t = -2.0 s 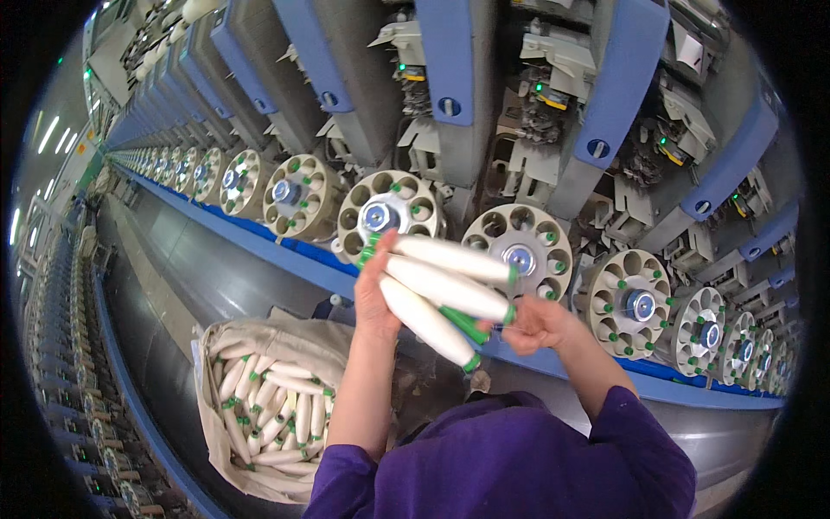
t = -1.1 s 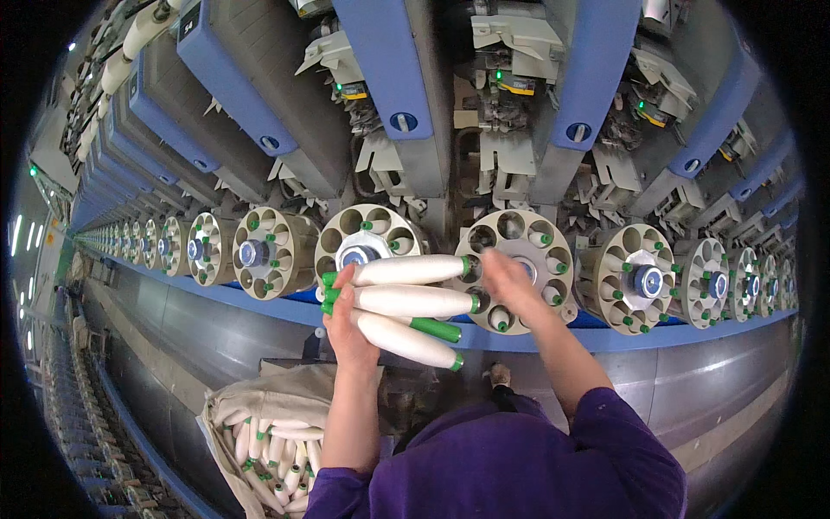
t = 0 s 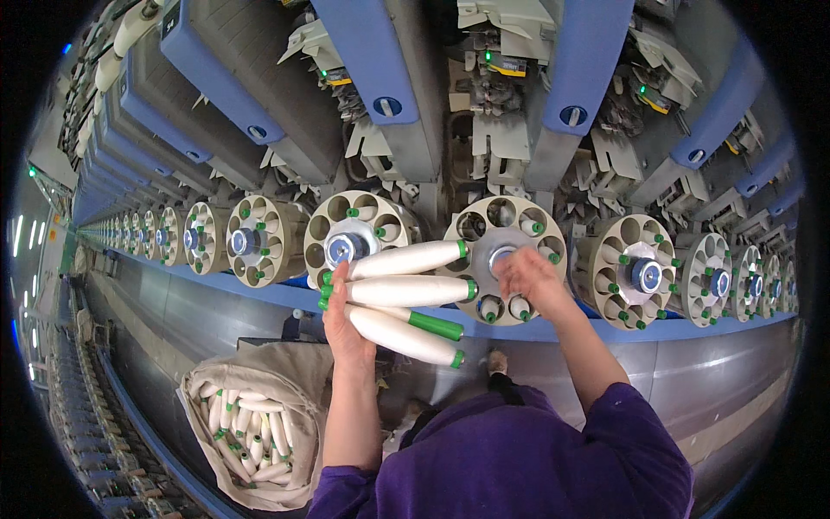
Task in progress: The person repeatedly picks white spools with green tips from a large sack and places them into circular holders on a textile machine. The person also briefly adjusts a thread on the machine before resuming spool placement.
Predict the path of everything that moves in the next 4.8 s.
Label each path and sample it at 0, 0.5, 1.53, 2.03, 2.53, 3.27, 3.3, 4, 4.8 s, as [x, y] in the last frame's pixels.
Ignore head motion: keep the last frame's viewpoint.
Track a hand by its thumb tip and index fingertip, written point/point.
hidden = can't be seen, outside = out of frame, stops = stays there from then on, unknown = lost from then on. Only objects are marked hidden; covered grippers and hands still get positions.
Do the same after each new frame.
large beige sack of spools: [255, 426] [255, 426] [255, 426] [255, 426] [255, 426] [274, 417] [273, 418] [277, 413] [258, 414]
bunch of white green-tipped spools: [405, 296] [445, 264] [367, 351] [347, 313] hidden hidden hidden hidden hidden
bunch of white green-tipped spools: hidden hidden hidden hidden hidden [292, 452] [288, 455] [273, 447] [270, 448]
white spool with green tip: hidden hidden hidden hidden [251, 396] [260, 387] [259, 387] [312, 376] [258, 380]
left hand: [338, 285]/[347, 263] [445, 249]/[425, 229] [299, 334]/[314, 320] [306, 313]/[322, 304] [311, 386]/[300, 383] [271, 463]/[275, 460] [269, 465]/[273, 460] [240, 460]/[245, 447] [251, 434]/[253, 431]
right hand: [518, 250]/[511, 261] [467, 247]/[476, 244] [434, 355]/[439, 355] [417, 219]/[423, 237] [325, 251]/[329, 239] [284, 386]/[268, 369] [284, 389]/[270, 369] [339, 389]/[345, 363] [280, 398]/[288, 378]

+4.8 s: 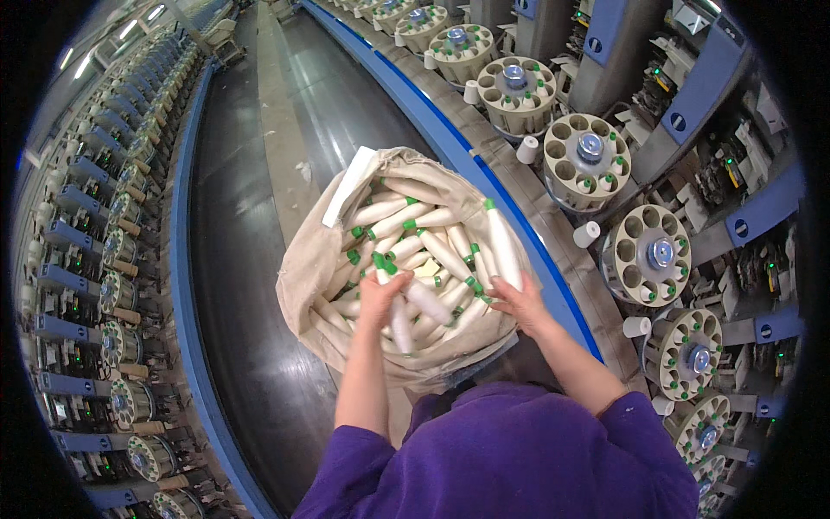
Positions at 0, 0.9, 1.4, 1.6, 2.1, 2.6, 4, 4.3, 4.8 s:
bunch of white green-tipped spools: [409, 305] [572, 287] [656, 211] [659, 212] [640, 205] [639, 202] [602, 203] [597, 205] [603, 209]
white spool with green tip: [503, 247] [604, 270] hidden hidden hidden hidden hidden hidden hidden
left hand: [408, 274]/[404, 271] [567, 239]/[572, 243] [643, 160]/[647, 158] [647, 163]/[651, 161] [636, 165]/[633, 162] [630, 149]/[632, 152] [581, 173]/[575, 146] [576, 179]/[565, 152] [584, 181]/[570, 155]
right hand: [497, 280]/[501, 268] [595, 308]/[584, 295] [724, 288]/[722, 304] [713, 265]/[701, 256] [685, 269]/[673, 266] [657, 254]/[647, 249] [624, 239]/[620, 248] [697, 263]/[694, 258] [680, 255]/[676, 256]

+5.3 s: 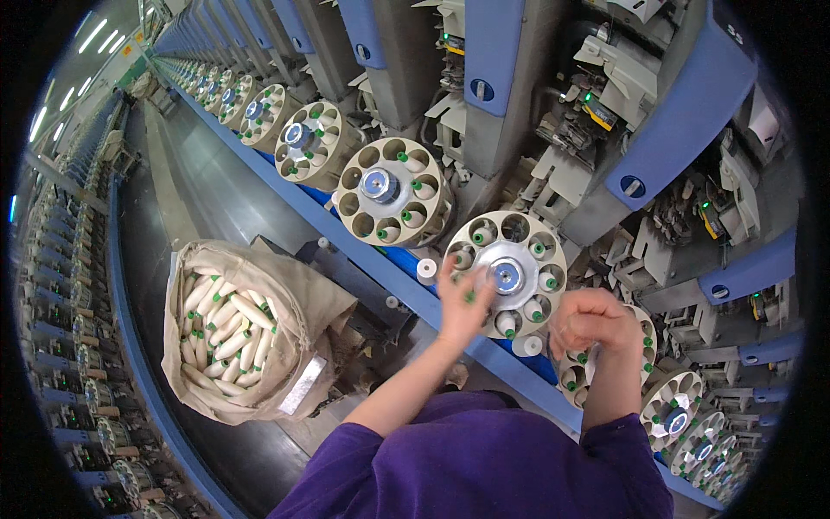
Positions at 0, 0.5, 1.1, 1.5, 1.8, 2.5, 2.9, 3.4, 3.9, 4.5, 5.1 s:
bunch of white green-tipped spools: hidden hidden hidden [251, 345] [221, 340] [197, 300] [192, 337] [236, 314] [219, 318] [284, 184] [309, 168]
white spool with green tip: hidden hidden hidden hidden [246, 306] [281, 317] [299, 323] [298, 331] [320, 329] [296, 154] [324, 144]
left hand: [487, 280]/[473, 267] [428, 238]/[438, 260] [273, 323]/[272, 321] [239, 343]/[236, 359] [211, 319]/[211, 312] [205, 293]/[200, 285] [188, 318]/[193, 313] [255, 329]/[260, 318] [215, 286]/[228, 286] [245, 161]/[260, 144] [271, 144]/[286, 131]
right hand: [579, 316]/[577, 331] [525, 270]/[524, 278] [457, 233]/[459, 226] [287, 342]/[288, 338] [257, 318]/[259, 308] [249, 309]/[246, 280] [264, 315]/[277, 303] [285, 286]/[293, 296] [329, 288]/[317, 306] [345, 210]/[340, 233] [371, 168]/[361, 165]

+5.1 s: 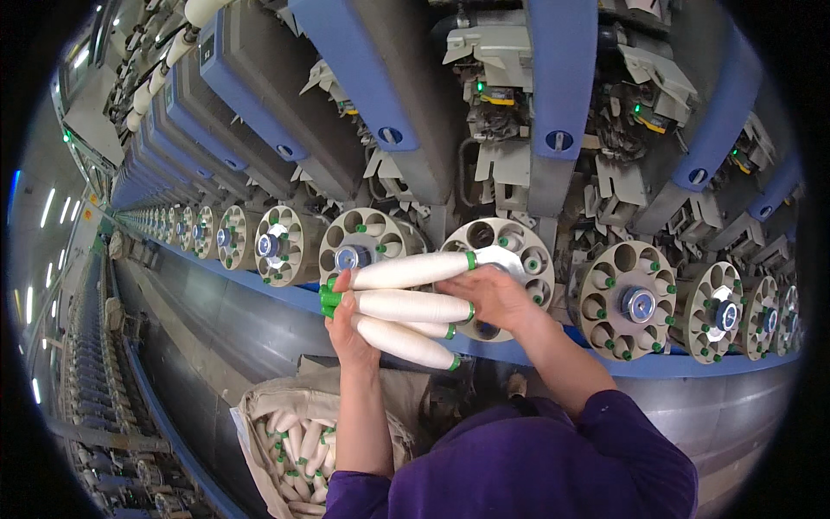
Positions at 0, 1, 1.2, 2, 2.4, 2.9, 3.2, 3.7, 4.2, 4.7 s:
large beige sack of spools: [324, 439] [324, 439] [324, 439] [324, 439] [324, 439] [324, 439] [324, 439] [324, 439] [297, 427] [302, 417]
bunch of white green-tipped spools: [405, 305] [372, 322] [362, 326] [388, 334] [415, 344] [435, 342] [480, 315] hidden hidden hidden
left hand: [345, 298]/[347, 270] [338, 306]/[335, 274] [325, 324]/[313, 295] [342, 338]/[326, 308] [380, 335]/[371, 308] [392, 325]/[385, 302] [493, 301]/[488, 290] [424, 294]/[419, 283] [355, 487]/[335, 480] [349, 448]/[346, 449]
right hand: [473, 274]/[456, 272] [438, 326]/[448, 338] [491, 302]/[491, 312] [470, 265]/[461, 259] [534, 262]/[540, 274] [488, 298]/[495, 306] [507, 323]/[515, 328] [498, 268]/[501, 263] [371, 374]/[366, 367] [371, 413]/[371, 408]

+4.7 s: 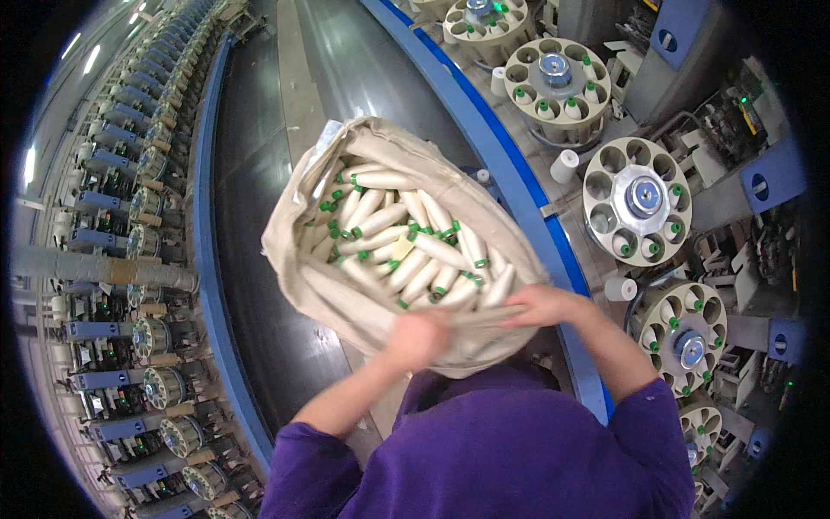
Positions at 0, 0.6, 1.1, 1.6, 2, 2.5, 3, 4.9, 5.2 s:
large beige sack of spools: [402, 244] [376, 137] stops
bunch of white green-tipped spools: hidden hidden [398, 254] [379, 238] [454, 223] [601, 65] [616, 107] [589, 142] [580, 131]
white spool with green tip: hidden [452, 319] [482, 295] [456, 234] [489, 196] [621, 38] [639, 97] [610, 131] [601, 119]
left hand: [443, 335]/[437, 333] [385, 326]/[385, 325] [411, 259]/[410, 243] [381, 247]/[378, 234] [443, 176]/[464, 171] [547, 4]/outside [594, 58]/[603, 46] [562, 88]/[573, 79] [556, 82]/[565, 72]
right hand: [505, 328]/[501, 316] [536, 287]/[539, 268] [490, 318]/[500, 297] [447, 264]/[470, 245] [475, 232]/[469, 221] [703, 179]/[696, 206] [672, 136]/[652, 147] [727, 230]/[719, 225] [683, 214]/[670, 225]

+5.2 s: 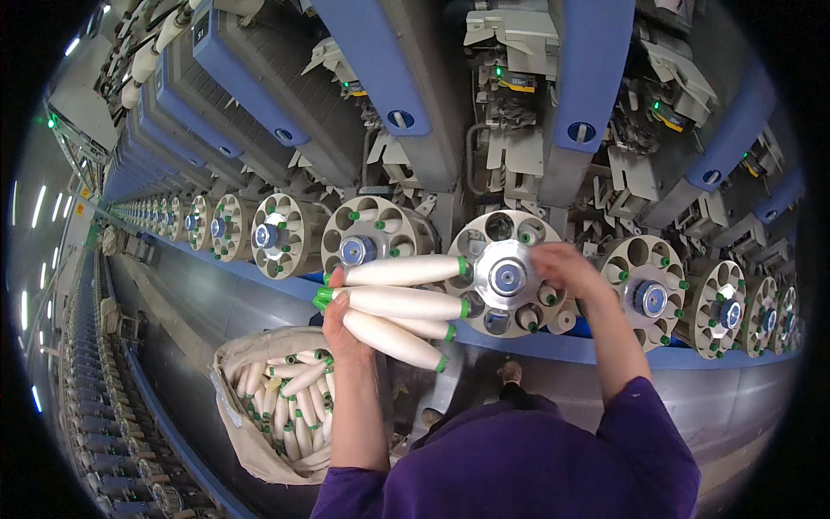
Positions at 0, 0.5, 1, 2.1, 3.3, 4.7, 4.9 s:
bunch of white green-tipped spools: [396, 306] [430, 310] [371, 326] hidden hidden hidden hidden
white spool with green tip: hidden hidden hidden [319, 433] [319, 431] [212, 366] [211, 345]
left hand: [341, 296]/[342, 267] [408, 278]/[402, 248] [330, 330]/[308, 298] [501, 281]/[512, 293] [315, 417]/[302, 402] [272, 393]/[265, 379] [252, 380]/[259, 375]
right hand: [536, 246]/[535, 263] [518, 264]/[508, 255] [469, 305]/[466, 311] [501, 233]/[505, 244] [358, 426]/[351, 411] [266, 365]/[262, 343] [267, 357]/[270, 334]

